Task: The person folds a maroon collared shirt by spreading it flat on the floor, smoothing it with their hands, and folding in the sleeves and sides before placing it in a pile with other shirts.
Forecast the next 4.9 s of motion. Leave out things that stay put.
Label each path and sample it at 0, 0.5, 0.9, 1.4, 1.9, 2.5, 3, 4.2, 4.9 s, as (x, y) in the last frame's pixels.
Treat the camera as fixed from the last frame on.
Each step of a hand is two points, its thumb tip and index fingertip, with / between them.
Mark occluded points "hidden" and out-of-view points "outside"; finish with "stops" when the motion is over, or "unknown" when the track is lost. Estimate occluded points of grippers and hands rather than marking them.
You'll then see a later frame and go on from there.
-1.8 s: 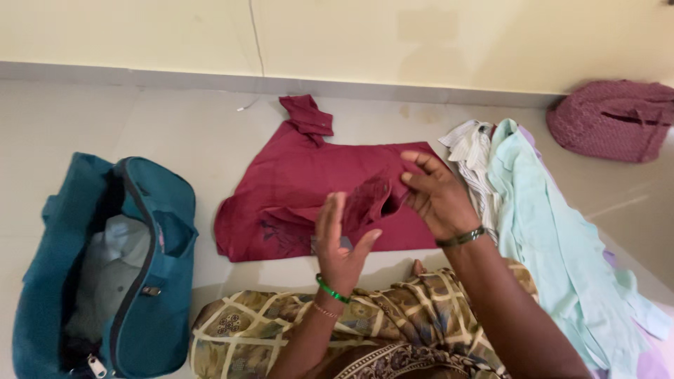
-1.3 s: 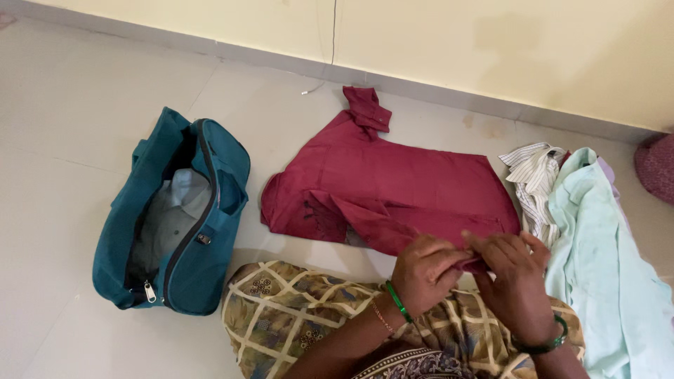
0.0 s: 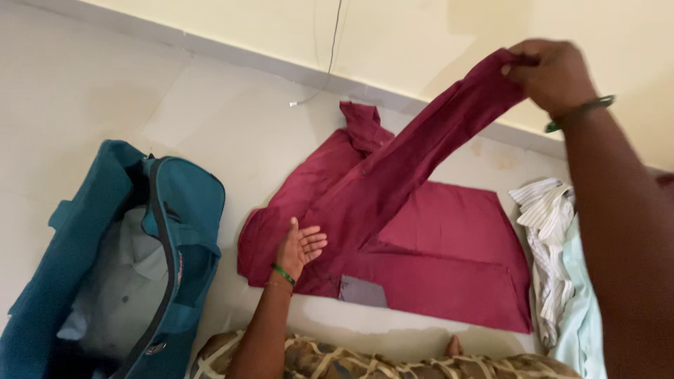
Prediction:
maroon collared shirt: (384, 237) (389, 240) (395, 236) (404, 241) (399, 237) (394, 237) (392, 237) (394, 234) (400, 234)
left hand: (292, 222)/(316, 231) (284, 227)/(302, 240) (299, 254)/(302, 252) (295, 263)/(294, 261) (291, 260)/(292, 266) (281, 265)/(287, 263) (280, 264)/(283, 260) (293, 255)/(288, 258) (294, 253)/(272, 245)
right hand: (505, 69)/(504, 56) (628, 326)/(623, 321) (552, 314)/(547, 306) (550, 282)/(555, 274) (514, 300)/(518, 301) (537, 287)/(536, 281) (526, 283)/(527, 287) (480, 281)/(493, 265) (481, 283)/(494, 267)

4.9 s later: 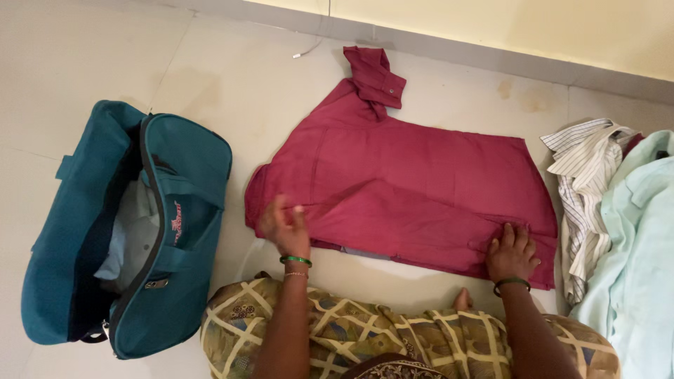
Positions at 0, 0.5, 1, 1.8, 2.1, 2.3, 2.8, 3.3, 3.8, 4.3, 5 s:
left hand: (291, 208)/(270, 199) (307, 208)/(298, 207) (332, 216)/(330, 197) (365, 231)/(365, 206) (364, 239)/(359, 205) (362, 237)/(357, 203) (364, 238)/(357, 202) (362, 240)/(356, 204) (468, 242)/(468, 220) (389, 226)/(391, 202) (351, 235)/(345, 201)
right hand: (493, 241)/(509, 224) (493, 243)/(509, 226) (490, 238)/(509, 222) (489, 238)/(511, 223) (489, 223)/(514, 210) (415, 224)/(431, 197) (450, 234)/(464, 208) (477, 227)/(500, 209) stops

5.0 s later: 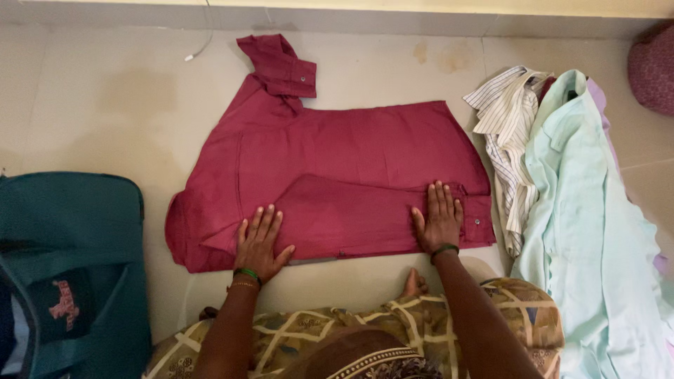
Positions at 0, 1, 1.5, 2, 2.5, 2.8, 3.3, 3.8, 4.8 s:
left hand: (293, 246)/(278, 211) (295, 247)/(280, 212) (293, 248)/(279, 213) (295, 230)/(278, 205) (293, 234)/(289, 211) (250, 234)/(231, 215) (251, 230)/(232, 210) (255, 205)/(241, 186) (230, 160)/(218, 140)
right hand: (416, 207)/(434, 184) (361, 228)/(364, 196) (386, 214)/(400, 187) (382, 212)/(398, 185) (382, 216)/(396, 188) (380, 215)/(395, 188) (383, 215)/(398, 186) (379, 194)/(394, 169) (437, 127)/(454, 107)

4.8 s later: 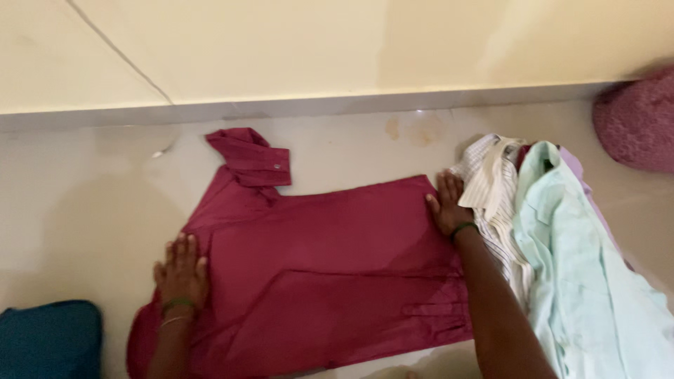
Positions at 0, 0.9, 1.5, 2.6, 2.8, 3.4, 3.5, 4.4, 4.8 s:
maroon collared shirt: (311, 272) (308, 273) (310, 269) (319, 312) (327, 303) (322, 311) stops
left hand: (203, 256)/(189, 234) (181, 234)/(158, 225) (231, 199)/(217, 196) outside/(232, 359) (202, 350)/(211, 337) (174, 274)/(170, 294) (165, 278)/(164, 290) (168, 281)/(165, 291) (172, 285)/(168, 293)
right hand: (427, 195)/(441, 171) (433, 182)/(442, 160) (419, 192)/(418, 184) (464, 297)/(453, 290) (465, 290)/(453, 279) (477, 238)/(482, 243) (471, 239)/(475, 247) (471, 233)/(477, 240) (468, 233)/(477, 239)

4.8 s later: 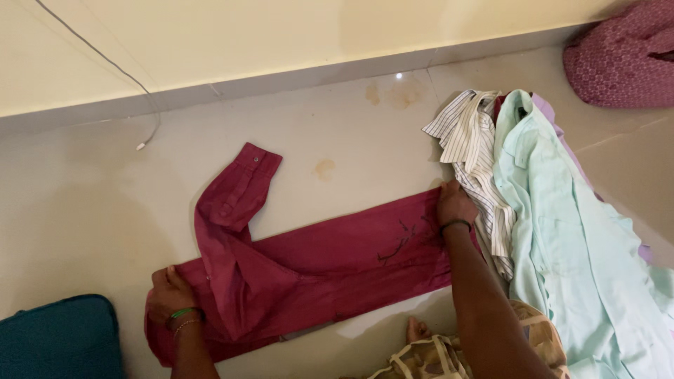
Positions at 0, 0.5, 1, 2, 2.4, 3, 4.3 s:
left hand: (172, 265)/(170, 274) (202, 277)/(203, 267) (213, 277)/(192, 256) (219, 282)/(184, 254) (218, 270)/(185, 250) (254, 256)/(231, 238) (243, 271)/(232, 246)
right hand: (443, 183)/(452, 188) (296, 240)/(304, 212) (396, 213)/(415, 183) (244, 192)/(226, 186) (370, 309)/(339, 303) (357, 224)/(362, 197) (360, 229)/(366, 201)

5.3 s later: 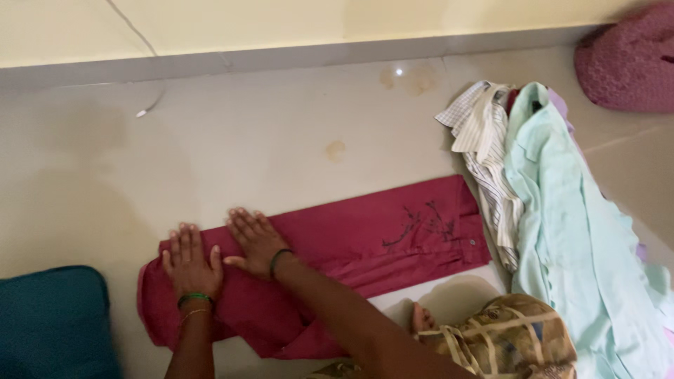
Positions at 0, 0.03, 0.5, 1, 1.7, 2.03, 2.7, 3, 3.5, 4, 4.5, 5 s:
left hand: (216, 247)/(193, 225) (216, 247)/(192, 225) (214, 245)/(189, 224) (213, 247)/(186, 227) (211, 242)/(166, 232) (210, 246)/(164, 235) (357, 229)/(346, 198) (235, 228)/(213, 206) (201, 231)/(178, 212) (213, 243)/(182, 226) (206, 244)/(174, 229) (202, 245)/(180, 226)
right hand: (221, 262)/(227, 219) (232, 259)/(236, 216) (352, 219)/(364, 184) (413, 201)/(432, 171) (416, 196)/(443, 169) (418, 195)/(444, 169) (415, 194)/(439, 166) (416, 194)/(439, 167) (418, 194)/(441, 167) (420, 194)/(443, 167) (352, 191)/(373, 168) (233, 252)/(238, 211)

